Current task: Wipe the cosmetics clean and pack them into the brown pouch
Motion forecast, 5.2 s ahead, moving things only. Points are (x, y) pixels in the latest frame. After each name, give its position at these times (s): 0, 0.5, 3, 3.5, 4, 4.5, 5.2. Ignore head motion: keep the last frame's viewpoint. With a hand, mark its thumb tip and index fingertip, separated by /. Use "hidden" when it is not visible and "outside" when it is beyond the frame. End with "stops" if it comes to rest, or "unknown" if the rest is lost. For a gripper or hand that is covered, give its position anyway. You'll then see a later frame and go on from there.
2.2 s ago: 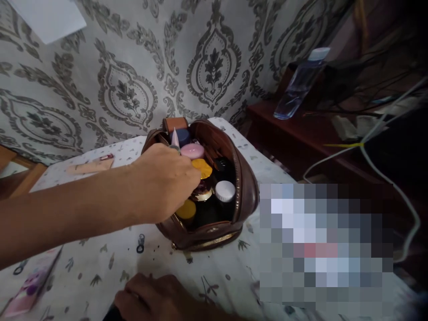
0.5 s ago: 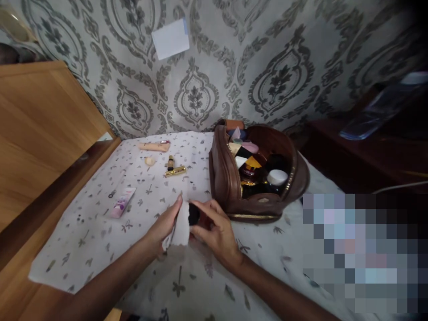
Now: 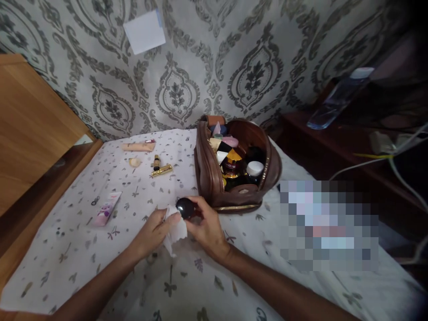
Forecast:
white wipe: (175, 229) (177, 217) hidden (228, 158) (229, 177) (230, 179) (144, 184)
left hand: (183, 212)/(174, 228) (178, 217)/(187, 205) unknown
right hand: (180, 215)/(183, 200) (179, 220)/(181, 202) (176, 228)/(172, 228) (176, 229)/(171, 229) (176, 228)/(172, 231) (176, 229)/(171, 231) (178, 229)/(174, 233)

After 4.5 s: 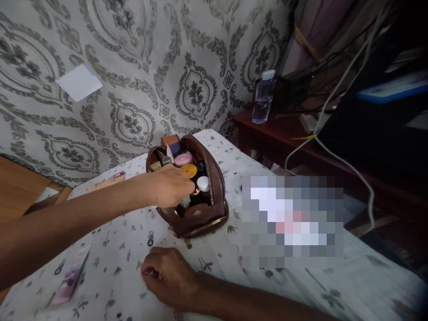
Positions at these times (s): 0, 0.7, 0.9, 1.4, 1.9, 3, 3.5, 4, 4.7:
white wipe: (185, 202) (100, 234) (111, 255) hidden hidden (121, 262) (123, 269) (118, 269) (122, 274)
gold cosmetic tube: (132, 205) (132, 205) (132, 205) (132, 205) (135, 206) (143, 246) (137, 254) (133, 254) (141, 247)
left hand: (175, 195)/(178, 196) (102, 214)/(109, 212) (113, 255)/(115, 240) (120, 235)/(128, 227) (132, 214)/(133, 205) (127, 241)/(136, 230) (126, 234)/(135, 230) (128, 232)/(133, 228) (137, 238)/(137, 238)
right hand: (145, 276)/(140, 281) (147, 275)/(142, 284) (147, 274)/(142, 285) (142, 276)/(141, 284) (139, 255)/(136, 260) (142, 255)/(137, 238) (130, 276)/(132, 259) (132, 270)/(131, 262) (126, 264)/(127, 247)

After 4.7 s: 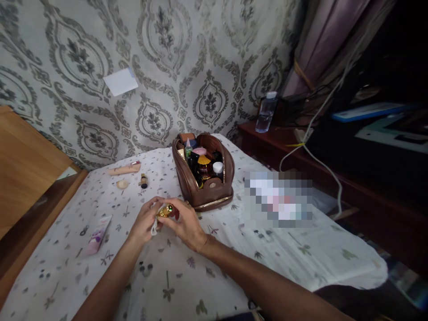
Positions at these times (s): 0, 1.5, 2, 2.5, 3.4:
white wipe: (154, 225) (186, 150) (192, 175) (200, 208) hidden
gold cosmetic tube: (166, 211) hidden (237, 201) (224, 187) (209, 169)
left hand: (168, 200)/(163, 204) (190, 143)/(187, 144) (212, 187)/(217, 186) (199, 197)/(206, 185) (202, 205)/(209, 188)

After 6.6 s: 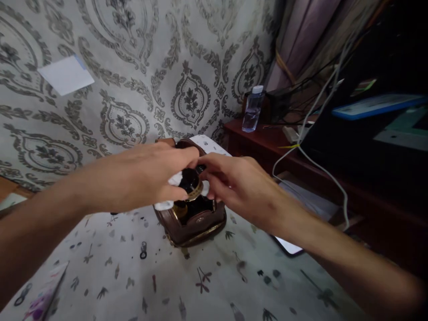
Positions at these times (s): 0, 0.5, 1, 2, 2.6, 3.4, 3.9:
white wipe: (169, 192) (173, 201) (177, 209) (95, 257) (137, 279) (138, 278) (137, 282)
gold cosmetic tube: hidden hidden hidden (171, 185) (177, 189) stops
left hand: (182, 187)/(184, 175) (189, 200)/(187, 198) (187, 191)/(187, 188) (118, 240)/(121, 249) (144, 257)/(148, 264) stops
right hand: (211, 175)/(193, 172) (226, 211)/(213, 216) (227, 212)/(213, 216) (194, 208)/(190, 201) (193, 211)/(188, 199) (192, 215)/(193, 203) (188, 207)/(190, 200)

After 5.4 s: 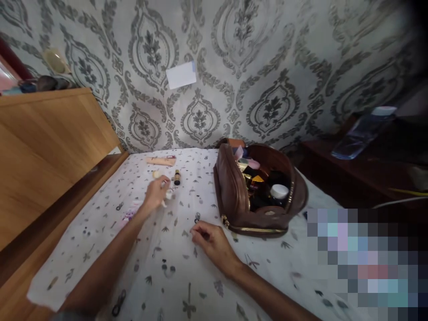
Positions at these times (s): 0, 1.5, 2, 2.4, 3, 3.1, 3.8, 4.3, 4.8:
white wipe: (167, 194) (201, 246) (188, 249) (199, 223) (199, 225) (198, 224) (195, 217) stops
small cream jar with yellowish lid: (156, 175) hidden (186, 240) (194, 223) (197, 218) (197, 217) (200, 211) (207, 213) (202, 219)
left hand: (168, 183)/(171, 183) (207, 218)/(200, 229) (203, 219)/(192, 235) (205, 226)/(205, 209) (201, 228)/(202, 218) (203, 229)/(201, 216) (198, 221)/(195, 213) (196, 224)/(198, 211) (205, 229)/(200, 211)
right hand: (193, 232)/(194, 242) (205, 235)/(199, 229) (198, 252)/(189, 243) (208, 239)/(202, 224) (211, 233)/(204, 231) (211, 233)/(206, 229) (207, 227)/(213, 216) (205, 228)/(212, 214) (205, 233)/(203, 217)

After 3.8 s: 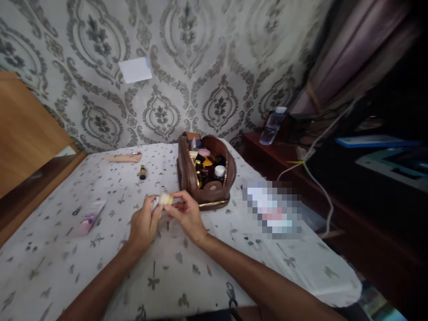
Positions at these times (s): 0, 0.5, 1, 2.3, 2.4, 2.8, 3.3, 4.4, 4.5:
white wipe: (156, 203) (155, 204) (156, 205) (156, 208) (156, 208) (154, 203) (164, 205) (153, 218) (152, 217)
small cream jar with yellowish lid: (166, 200) (168, 201) (165, 206) (165, 210) (165, 210) (170, 204) (170, 204) (162, 207) (161, 208)
left hand: (158, 205)/(157, 200) (156, 208)/(158, 197) (164, 211)/(160, 197) (165, 212)/(163, 199) (163, 212)/(159, 197) (152, 205)/(154, 197) (159, 215)/(169, 199) (161, 212)/(163, 201) (161, 210)/(161, 199)
right hand: (163, 207)/(171, 199) (163, 209)/(170, 197) (165, 214)/(162, 201) (169, 217)/(162, 206) (166, 216)/(163, 207) (163, 205)/(168, 204) (167, 205)/(163, 195) (158, 215)/(155, 200) (158, 217)/(156, 201)

